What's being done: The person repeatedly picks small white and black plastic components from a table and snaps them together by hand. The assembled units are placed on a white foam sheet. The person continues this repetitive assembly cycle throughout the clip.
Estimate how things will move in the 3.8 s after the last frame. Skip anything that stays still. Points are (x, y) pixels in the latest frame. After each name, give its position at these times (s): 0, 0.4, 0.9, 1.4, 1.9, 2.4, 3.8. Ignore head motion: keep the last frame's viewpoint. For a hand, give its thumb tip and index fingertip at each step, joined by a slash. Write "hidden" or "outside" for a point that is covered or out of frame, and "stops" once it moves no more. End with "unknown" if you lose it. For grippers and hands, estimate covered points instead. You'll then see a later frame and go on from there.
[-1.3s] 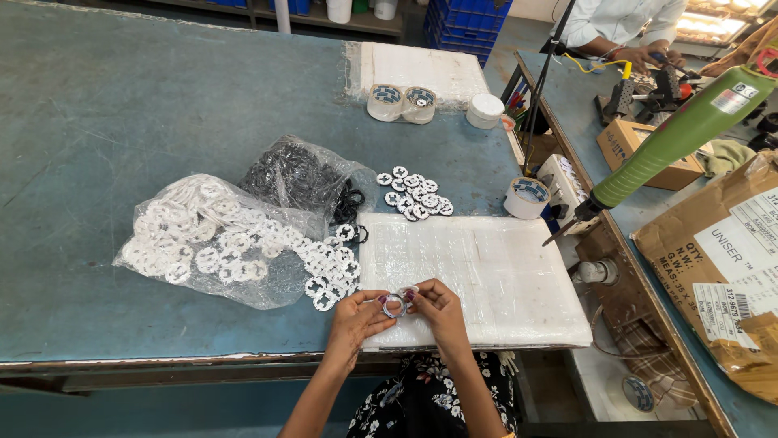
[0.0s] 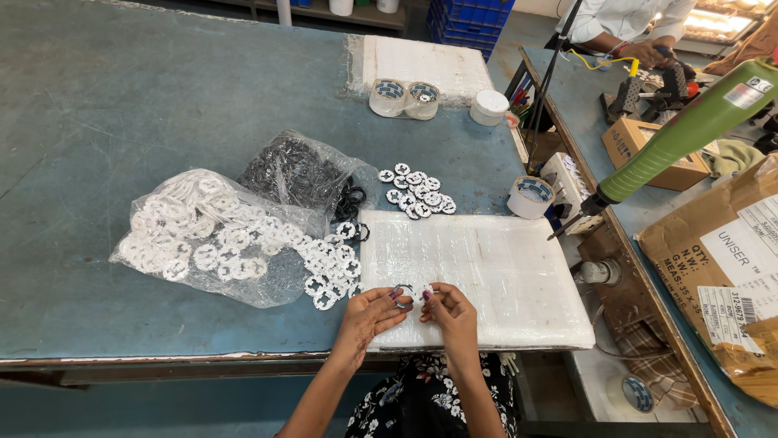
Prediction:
black plastic ring: (404, 293) (404, 296) (405, 296) (406, 302) (408, 306) (409, 308) hidden
white slotted plastic disc: (421, 293) (427, 298) (430, 299) (416, 305) (411, 307) (412, 307) (407, 298)
left hand: (393, 293)/(401, 294) (394, 295)/(402, 296) (393, 295)/(401, 297) (395, 300)/(404, 301) (394, 303)/(402, 301) (401, 310)/(403, 301) (402, 298)/(404, 293)
right hand: (428, 297)/(425, 288) (446, 297)/(441, 298) (438, 315)/(421, 290) (415, 320)/(423, 294) (410, 323)/(419, 299) (411, 322)/(421, 303) (416, 302)/(413, 297)

